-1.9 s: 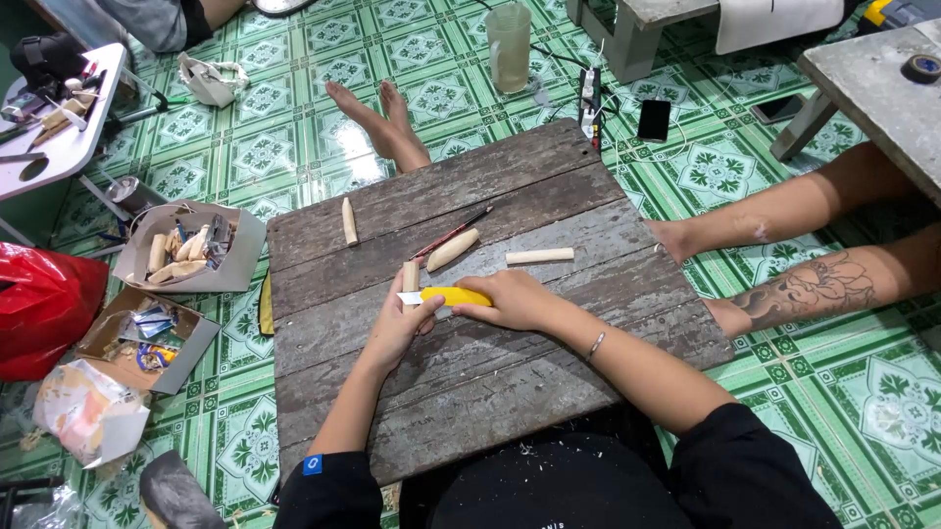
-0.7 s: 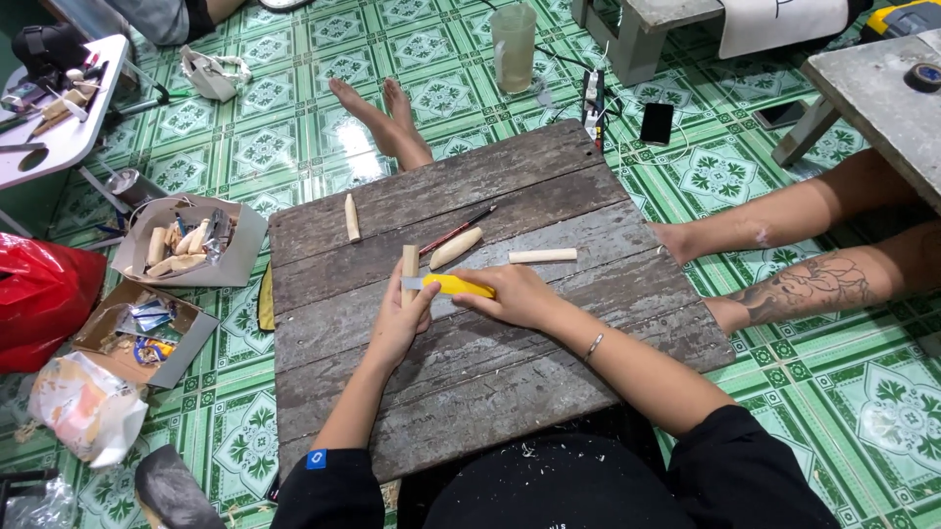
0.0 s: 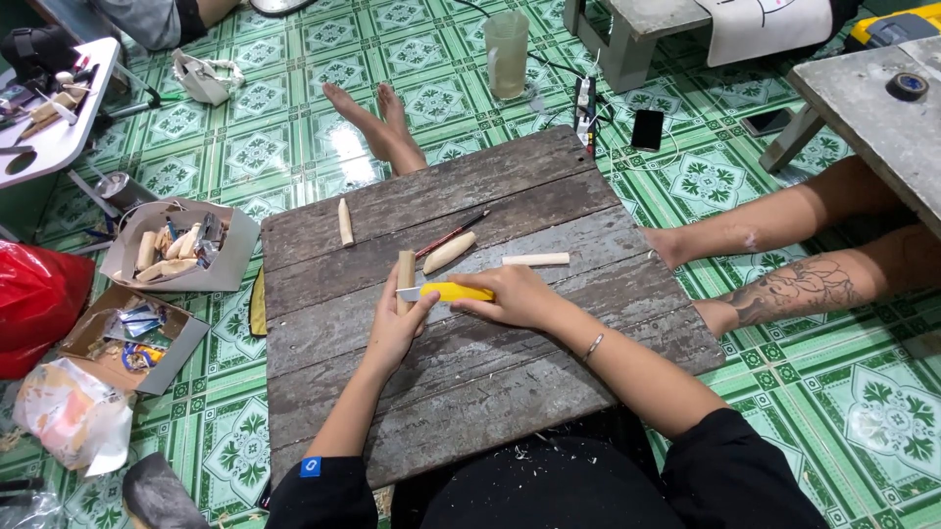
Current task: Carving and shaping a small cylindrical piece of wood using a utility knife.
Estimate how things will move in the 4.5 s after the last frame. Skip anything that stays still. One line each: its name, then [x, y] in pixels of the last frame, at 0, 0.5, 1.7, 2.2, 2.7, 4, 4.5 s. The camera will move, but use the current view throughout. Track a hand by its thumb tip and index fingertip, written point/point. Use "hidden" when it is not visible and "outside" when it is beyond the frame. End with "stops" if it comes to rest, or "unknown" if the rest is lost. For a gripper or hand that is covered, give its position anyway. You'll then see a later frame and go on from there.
yellow utility knife: [451, 292] [454, 291] [449, 287] [377, 122] [366, 126] [459, 291] [465, 287]
small wooden cylinder: [406, 278] [405, 279] [395, 289] [366, 278] [384, 280] [415, 285] [410, 286]
left hand: [435, 293]/[407, 256] [437, 288]/[402, 254] [432, 281]/[402, 250] [395, 273]/[365, 246] [384, 273]/[371, 247] [448, 308]/[414, 243] [446, 294]/[407, 237]
right hand: [459, 303]/[447, 279] [461, 302]/[450, 278] [450, 303]/[442, 278] [420, 136]/[428, 142] [361, 140]/[375, 142] [463, 304]/[458, 282] [467, 301]/[457, 276]

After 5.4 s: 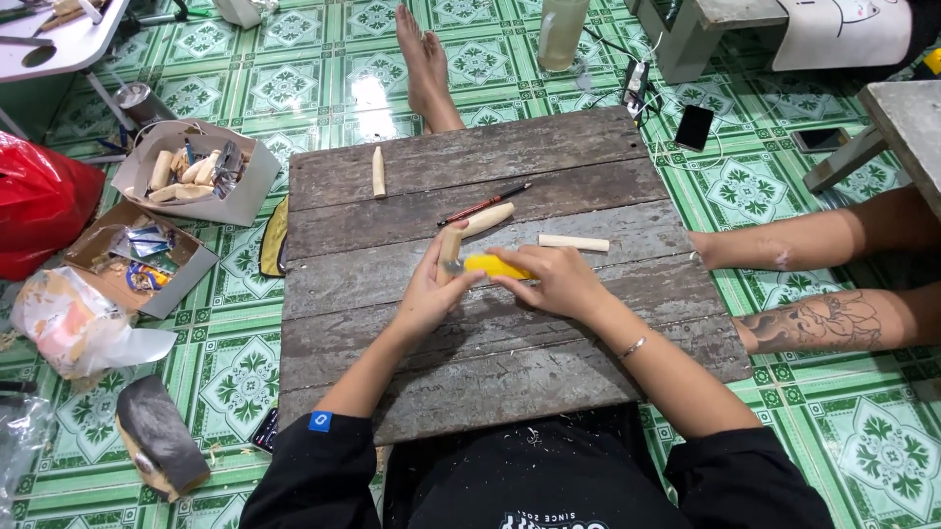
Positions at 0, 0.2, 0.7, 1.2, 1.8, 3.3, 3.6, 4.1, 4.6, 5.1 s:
yellow utility knife: [493, 266] [494, 256] [498, 243] [501, 261] [498, 266] [496, 270] [493, 260] stops
left hand: [486, 277]/[465, 219] [487, 261]/[467, 221] [486, 257]/[450, 211] [485, 266]/[459, 200] [483, 273]/[463, 216] [484, 275]/[448, 212] [476, 260]/[440, 215] [476, 259]/[450, 218] stops
right hand: [495, 282]/[489, 255] [495, 272]/[488, 241] [497, 260]/[497, 231] [501, 275]/[496, 248] [499, 278]/[494, 252] [496, 285]/[491, 255] [491, 277]/[485, 247] stops

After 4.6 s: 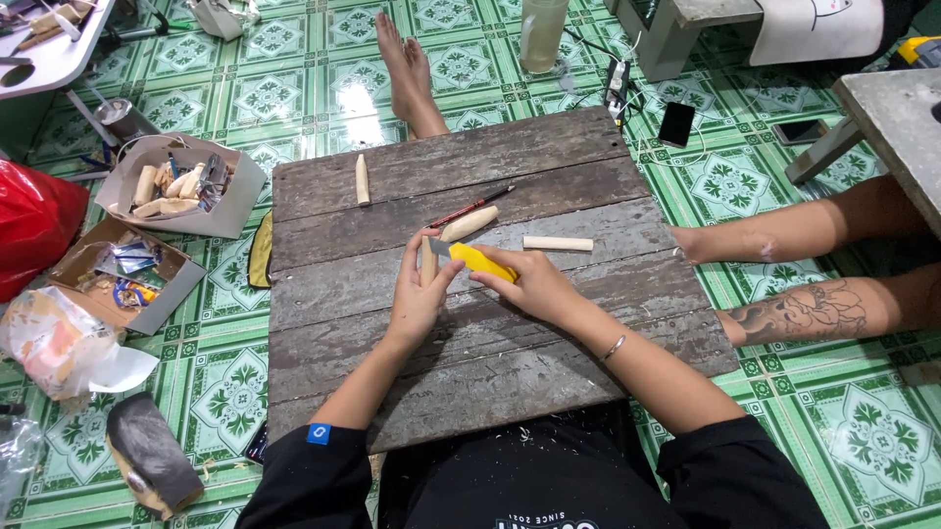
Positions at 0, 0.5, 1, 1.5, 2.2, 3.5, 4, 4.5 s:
right hand: [477, 278]/[470, 248] [479, 280]/[472, 253] [479, 284]/[473, 254] [477, 280]/[470, 250] [481, 294]/[477, 266] [474, 290]/[466, 257] stops

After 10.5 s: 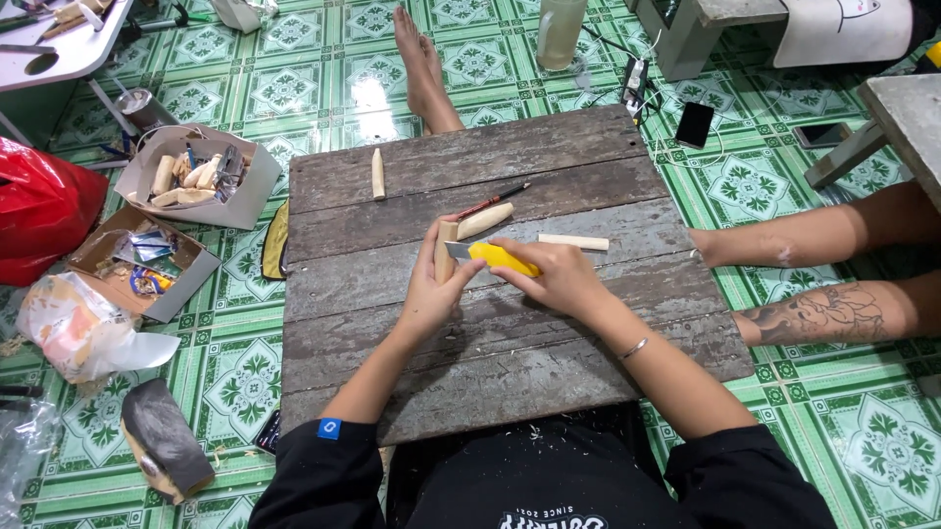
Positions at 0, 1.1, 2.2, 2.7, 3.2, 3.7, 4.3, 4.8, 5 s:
yellow utility knife: [500, 259] [495, 268] [515, 240] [524, 224] [534, 229] [885, 210] [504, 264] [494, 271] [494, 267]
small wooden cylinder: [445, 251] [443, 247] [320, 207] [359, 227] [457, 284] [454, 274] [454, 270] [446, 247] [441, 242]
left hand: [486, 264]/[454, 209] [427, 238]/[444, 214] [352, 227]/[318, 189] [374, 231]/[363, 182] [468, 301]/[499, 260] [477, 285]/[493, 247] [468, 279]/[471, 248] [473, 285]/[447, 221] [472, 278]/[440, 208]
right hand: [497, 273]/[491, 243] [492, 283]/[492, 256] [523, 260]/[518, 229] [517, 242]/[510, 229] [509, 281]/[540, 257] outside/[899, 188] [521, 289]/[508, 267] [499, 284]/[494, 267] [496, 280]/[491, 259]

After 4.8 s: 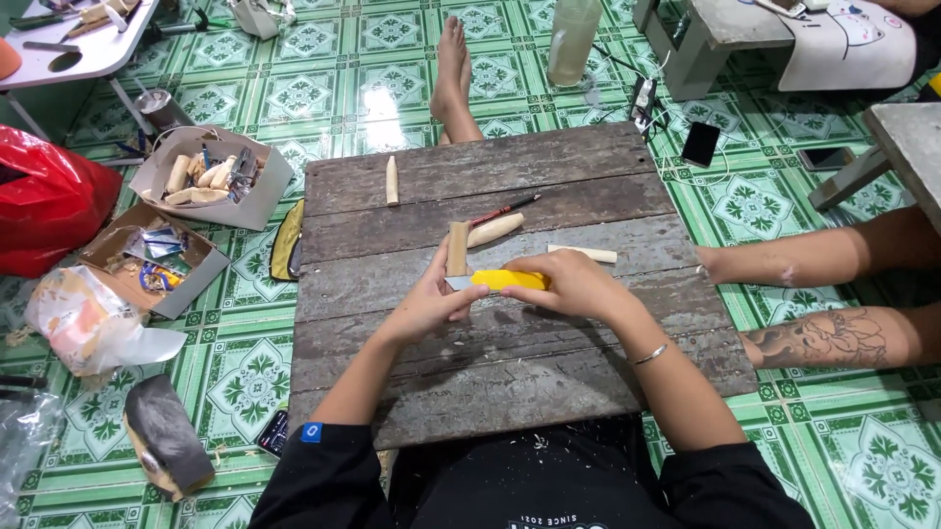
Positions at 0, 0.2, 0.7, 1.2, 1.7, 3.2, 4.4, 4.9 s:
left hand: [483, 294]/[460, 230] [483, 287]/[454, 218] [485, 275]/[455, 209] [486, 279]/[444, 202] [483, 286]/[452, 222] [485, 281]/[446, 216] [481, 271]/[445, 213] [487, 289]/[457, 221]
right hand: [509, 294]/[504, 277] [506, 290]/[501, 269] [502, 287]/[499, 261] [502, 288]/[499, 266] [499, 290]/[498, 276] [498, 289]/[498, 265] stops

